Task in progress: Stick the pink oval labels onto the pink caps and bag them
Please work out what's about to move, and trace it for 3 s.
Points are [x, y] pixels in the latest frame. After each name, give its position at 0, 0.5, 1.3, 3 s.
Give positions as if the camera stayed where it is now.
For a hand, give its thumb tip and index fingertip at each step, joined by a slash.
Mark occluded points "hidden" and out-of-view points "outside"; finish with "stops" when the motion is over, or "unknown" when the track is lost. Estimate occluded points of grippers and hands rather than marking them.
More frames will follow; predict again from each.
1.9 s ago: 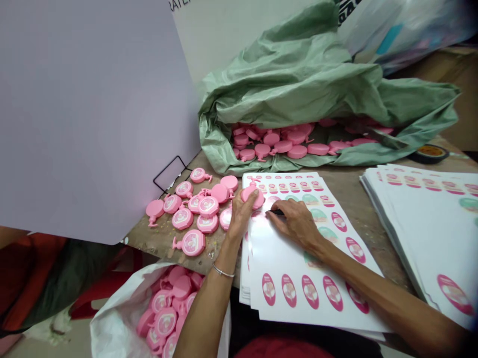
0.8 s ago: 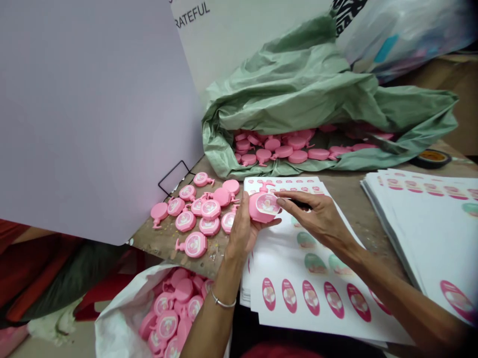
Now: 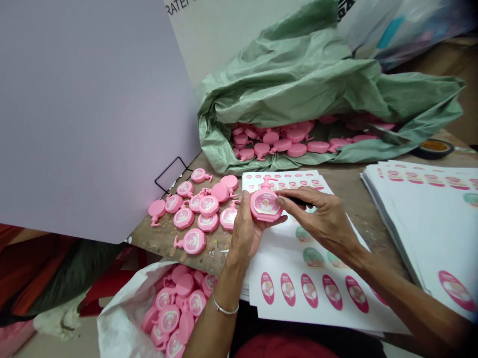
bunch of labelled pink bottles: [197, 210] [197, 210] [197, 210] [148, 320]
left hand: [248, 190]/[267, 187] [247, 190]/[265, 186] [271, 201]/[269, 192] [133, 276]/[152, 278]

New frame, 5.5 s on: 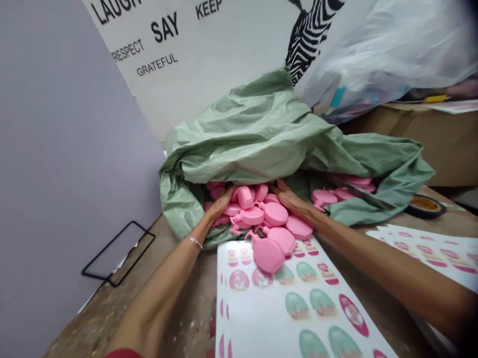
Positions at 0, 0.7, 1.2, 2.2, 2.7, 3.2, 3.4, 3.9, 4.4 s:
pink toy pump bottle: [268, 255] [265, 330] [271, 322] [218, 351] [252, 352] [239, 353] outside outside outside
white sticker sheet: [295, 303] [295, 303] [295, 303] outside hidden hidden hidden hidden hidden
bunch of plain pink bottles: [259, 212] [286, 268] stops
left hand: [236, 186]/[240, 188] outside/[245, 337] outside outside outside outside outside outside outside
right hand: [266, 186]/[265, 185] [282, 316]/[284, 287] outside/[276, 334] outside unknown

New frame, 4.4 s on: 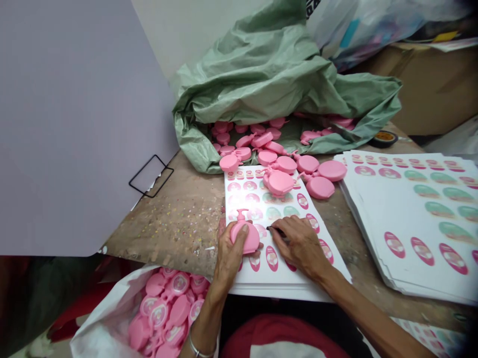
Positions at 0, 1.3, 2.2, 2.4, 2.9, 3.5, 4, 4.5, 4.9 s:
pink toy pump bottle: [245, 237] [253, 234] stops
small black tweezers: [278, 231] [298, 234] [293, 237] stops
left hand: [250, 223]/[249, 223] [234, 215]/[257, 214] [231, 216]/[255, 213] [231, 216]/[256, 213] [232, 217]/[258, 212] [230, 216]/[255, 213] stops
right hand: [274, 228]/[273, 232] [272, 228]/[267, 222] [268, 232]/[264, 225] stops

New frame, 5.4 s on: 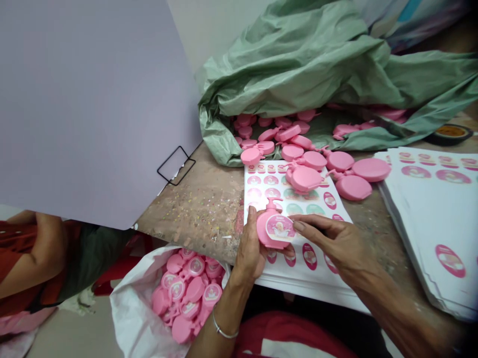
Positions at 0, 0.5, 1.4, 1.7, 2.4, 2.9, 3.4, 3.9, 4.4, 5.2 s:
pink toy pump bottle: [273, 229] [274, 228] [273, 230] [273, 230] [274, 230] [275, 229] [274, 231] [272, 232] [247, 228] [218, 192]
pink toy pump bottle: [306, 178] [306, 178] [306, 178] [306, 178] [306, 178] [306, 178] [306, 178] [306, 178] [307, 176] [271, 219]
small black tweezers: [315, 232] [315, 232] [313, 231] [313, 231] [315, 232] [317, 232] [315, 231] [313, 216] [330, 193] hidden
pink oval label: [280, 228] [276, 229] [275, 230] [274, 230] [275, 230] [277, 230] [276, 230] [272, 232] [247, 228] [218, 191]
left hand: [252, 206]/[281, 209] [253, 205]/[280, 209] [251, 207]/[278, 208] [250, 207]/[277, 209] [250, 207]/[280, 209] [251, 207]/[279, 209] [252, 206]/[280, 209] [251, 209]/[279, 212] [234, 209]/[255, 218] [268, 213]/[277, 206]
right hand: [291, 223]/[286, 219] [288, 225]/[287, 221] [287, 225]/[287, 221] [286, 224]/[287, 222] [288, 225]/[286, 220] [288, 226]/[287, 221] [287, 225]/[288, 220] [284, 228]/[305, 198] [306, 193]/[319, 177] [285, 214]/[284, 239]

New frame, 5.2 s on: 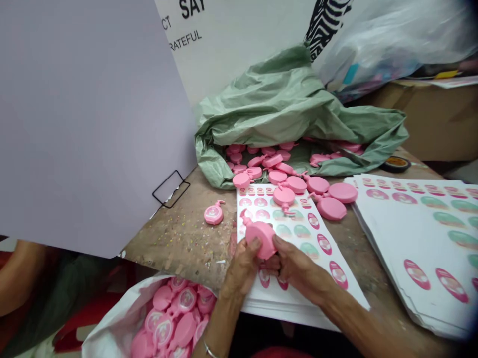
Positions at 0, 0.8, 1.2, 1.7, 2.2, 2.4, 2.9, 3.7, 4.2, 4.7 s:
pink toy pump bottle: [261, 240] [225, 245] [224, 241] [243, 221] [243, 221] [243, 221] [242, 222] [262, 237] stops
small black tweezers: hidden [261, 241] [265, 241] [266, 244] [265, 242] [262, 242] [274, 246] [290, 236] stops
pink oval label: hidden [247, 246] [247, 246] [247, 246] [247, 246] [247, 246] [252, 249] [265, 237] stops
left hand: [258, 234]/[266, 227] [229, 234]/[230, 228] [228, 230]/[229, 224] [249, 213]/[249, 212] unknown
right hand: [272, 234]/[274, 259] [259, 239]/[260, 241] [261, 240]/[263, 241] [261, 241]/[264, 245] [260, 241]/[263, 243] [257, 243]/[262, 244] [260, 243]/[265, 238] [276, 235]/[272, 227] stops

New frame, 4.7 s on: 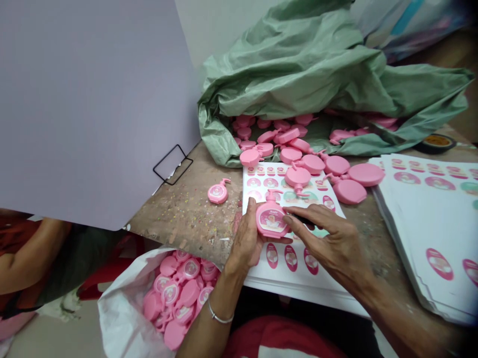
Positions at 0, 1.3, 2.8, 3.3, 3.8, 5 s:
left hand: [254, 198]/[278, 202] [279, 220]/[278, 203] unknown
right hand: [287, 218]/[283, 211] [287, 218]/[284, 209] [284, 219]/[285, 220] stops

